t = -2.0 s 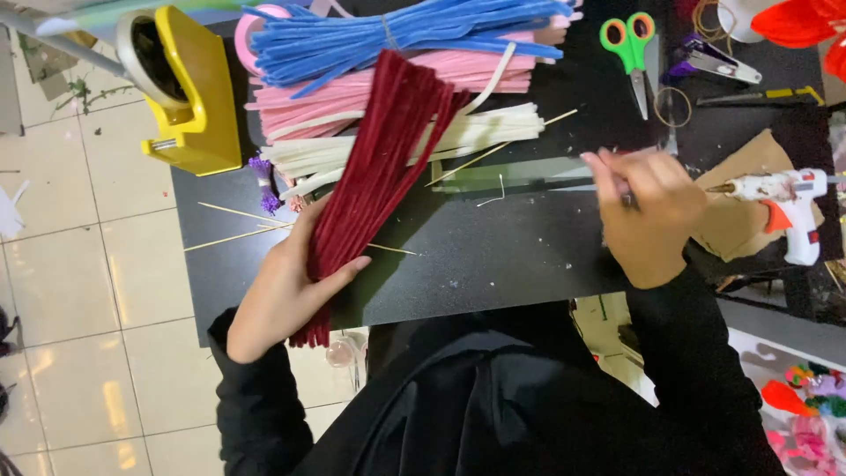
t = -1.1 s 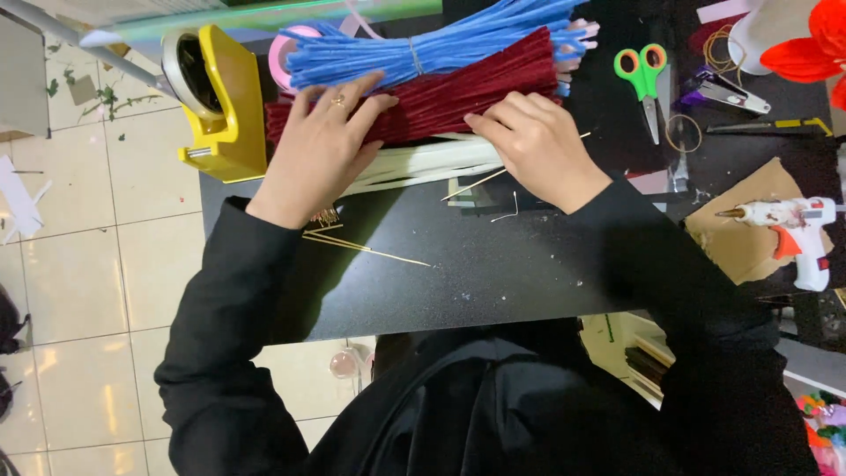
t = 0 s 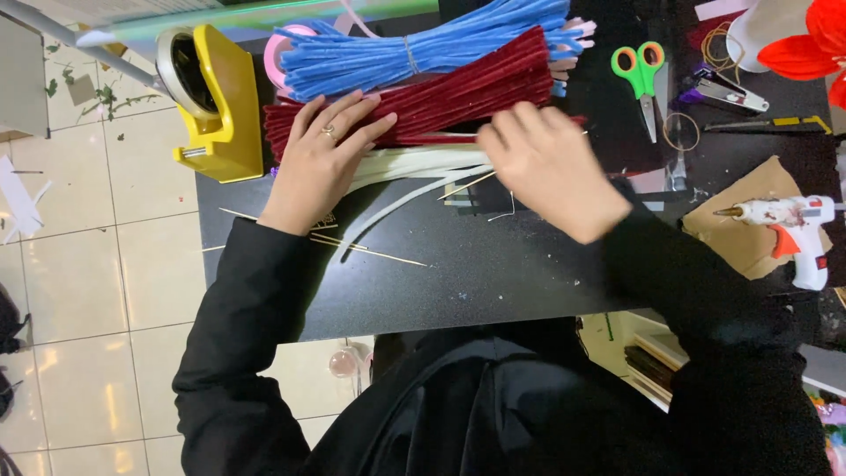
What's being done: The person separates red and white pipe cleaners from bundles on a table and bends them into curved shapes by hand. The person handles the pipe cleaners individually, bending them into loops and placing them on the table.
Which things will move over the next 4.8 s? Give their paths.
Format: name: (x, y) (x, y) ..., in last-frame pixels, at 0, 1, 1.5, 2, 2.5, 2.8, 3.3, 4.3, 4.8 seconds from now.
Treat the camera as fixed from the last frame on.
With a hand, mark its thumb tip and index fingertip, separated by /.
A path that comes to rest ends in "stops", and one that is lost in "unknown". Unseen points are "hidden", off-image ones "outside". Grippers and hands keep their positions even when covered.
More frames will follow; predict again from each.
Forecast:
dark red pipe cleaner: (443, 139) (449, 273) (502, 274) (486, 288) (498, 291) (501, 280) (465, 235) (504, 217) (551, 208)
left hand: (370, 140)/(390, 114) (373, 220)/(384, 209) (453, 221)/(478, 203) (476, 217)/(494, 197) (476, 212)/(497, 203) (476, 215)/(493, 214) (427, 205)/(443, 208) (413, 213)/(434, 199) (421, 216)/(421, 237)
right hand: (504, 140)/(493, 133) (538, 303)/(520, 302) (532, 211)/(528, 222) (483, 239)/(483, 228) (490, 223)/(453, 224) (481, 226)/(471, 249) (512, 253)/(506, 285) (523, 237)/(509, 230) (562, 220)/(543, 244)

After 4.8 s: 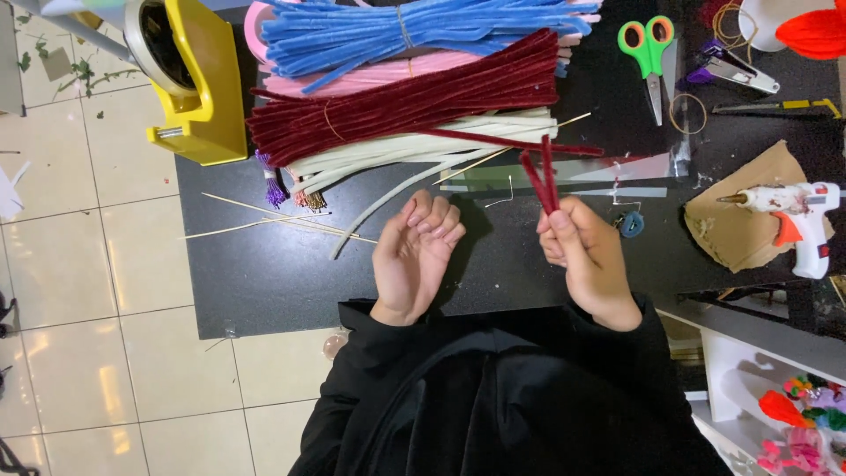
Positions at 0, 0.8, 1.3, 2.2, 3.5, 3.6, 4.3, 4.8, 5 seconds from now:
dark red pipe cleaner: (549, 198) (518, 211) (509, 217) (476, 233) (487, 241) (488, 242) (495, 246) (501, 250) (501, 250)
dark red pipe cleaner: (508, 143) (508, 143) (508, 143) (508, 143) (508, 143) (508, 143) (467, 219) (485, 268) (495, 272)
left hand: (411, 206)/(412, 229) (466, 218)/(436, 205) (475, 232)/(464, 193) (465, 211)/(468, 202) (488, 271)/(493, 236) (488, 272)/(493, 237) (444, 202)/(456, 179) (379, 186)/(385, 162) (375, 183)/(381, 160)
right hand: (560, 211)/(539, 235) (529, 220)/(509, 240) (516, 228)/(499, 249) (489, 243)/(481, 273) (537, 208)/(550, 222) (565, 166)/(581, 134) (506, 282)/(505, 282) (588, 338)/(551, 345) (613, 351)/(575, 355)

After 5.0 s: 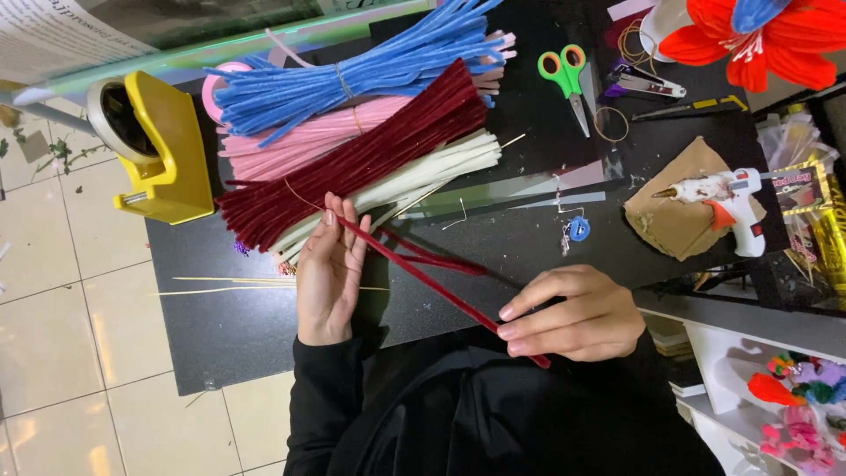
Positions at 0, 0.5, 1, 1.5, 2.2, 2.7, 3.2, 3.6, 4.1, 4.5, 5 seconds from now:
dark red pipe cleaner: (436, 286) (480, 303) (517, 246) (466, 288) (428, 314) (443, 310) (443, 354) (443, 394) (403, 261) (410, 247) (387, 248)
left hand: (330, 221)/(334, 198) (314, 213)/(311, 189) (407, 297)/(384, 200) (367, 243)/(402, 210) (416, 240)/(448, 219) (422, 242)/(459, 241) (422, 347)/(484, 333) (476, 398)/(514, 378) (371, 231)/(405, 243) (358, 221)/(388, 213) (369, 235)/(397, 224)
right hand: (542, 342)/(515, 352) (594, 382)/(599, 379) (584, 230)/(581, 229) (522, 217)/(515, 226) (426, 257)/(437, 250) (447, 254)/(424, 266) (450, 267)/(426, 262) (452, 279)/(434, 294) (452, 264)/(458, 300) (497, 229)/(496, 256) (419, 260)/(416, 263)

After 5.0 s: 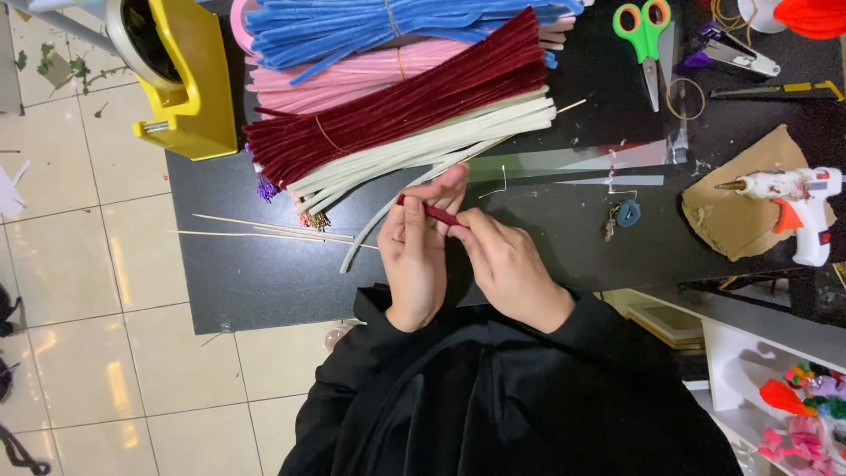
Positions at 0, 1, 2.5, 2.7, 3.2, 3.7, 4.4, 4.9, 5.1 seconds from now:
dark red pipe cleaner: (488, 242) (488, 242) (438, 228) (431, 232) (442, 236) (511, 212) (457, 231) (467, 230) (467, 231)
dark red pipe cleaner: (442, 216) (492, 196) (513, 209) (493, 215) (511, 210) stops
left hand: (411, 195)/(443, 186) (371, 214)/(376, 190) (424, 203)/(428, 174) (421, 212)/(421, 195) (440, 222)/(436, 216) (385, 220)/(381, 210) (449, 214)/(450, 205) (462, 220)/(466, 198) (464, 219)/(473, 203)
right hand: (458, 229)/(454, 231) (521, 212)/(513, 221) (520, 217)/(503, 214) (517, 222)/(495, 224) (479, 251)/(463, 247) (542, 216)/(535, 218) (491, 253)/(478, 259) (488, 235)/(478, 251) (485, 240)/(474, 257)

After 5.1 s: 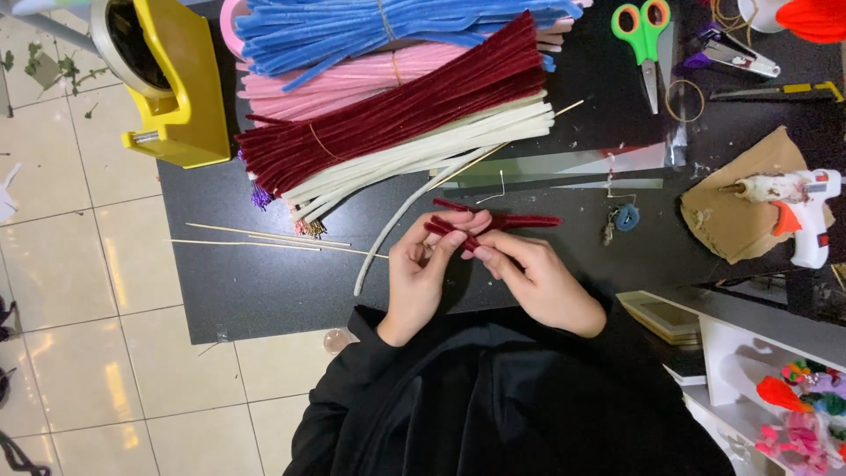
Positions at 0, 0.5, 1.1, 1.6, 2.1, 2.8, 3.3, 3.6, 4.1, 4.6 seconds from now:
dark red pipe cleaner: (465, 241) (460, 245) (442, 244) (436, 247) (452, 241) (472, 236) (460, 248) (445, 259) (451, 234) (436, 238)
left hand: (463, 228)/(471, 211) (457, 231)/(455, 250) (458, 240)/(486, 250) (428, 239)/(449, 241) (434, 227)/(446, 216) (460, 247)/(451, 207) (477, 256)/(475, 253) (449, 262)/(449, 256) (460, 257)/(442, 201) (415, 230)/(406, 204)
right hand: (484, 248)/(473, 265) (482, 253)/(468, 258) (481, 251)/(478, 276) (477, 250)/(467, 266) (495, 250)/(476, 260) (495, 237)/(491, 256) (489, 260)/(465, 259) (485, 256)/(482, 272) (476, 253)/(466, 273) (486, 255)/(484, 272)

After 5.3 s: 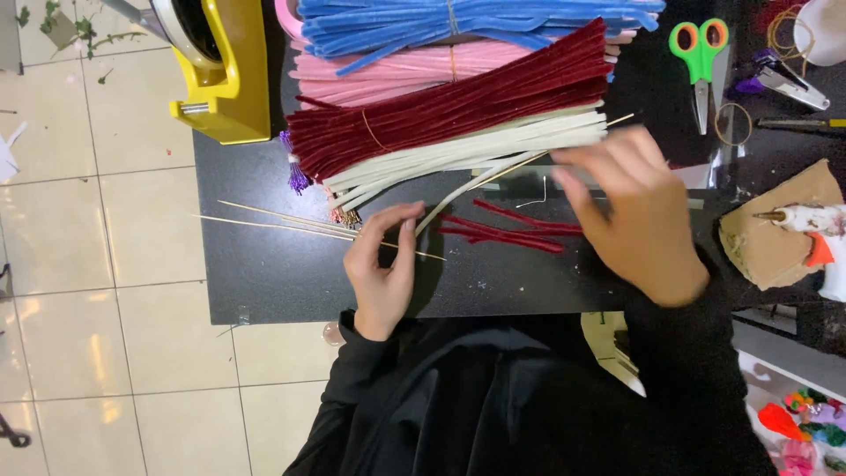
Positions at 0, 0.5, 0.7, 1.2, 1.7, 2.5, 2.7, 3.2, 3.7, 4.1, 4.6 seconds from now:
dark red pipe cleaner: hidden hidden hidden (672, 92) (503, 289) (524, 283) (557, 264) (517, 312) (514, 325) (512, 327) (517, 311)
left hand: (410, 221)/(418, 211) (411, 224)/(412, 170) (403, 200)/(406, 147) (423, 203)/(417, 155) (401, 245)/(424, 225) (418, 203)/(439, 197) (454, 217)/(489, 210) (507, 238)/(539, 212) (514, 227)/(554, 227) (512, 234)/(548, 222) (513, 237)/(546, 219)
right hand: (554, 176)/(558, 159) (502, 107)/(507, 106) (508, 110)/(517, 111) (730, 104)/(709, 131) (608, 294)/(579, 287) (557, 295)/(545, 290) (656, 224)/(610, 205) (519, 249)/(525, 282) (509, 245)/(503, 262) (507, 253)/(486, 239) (512, 249)/(509, 247)

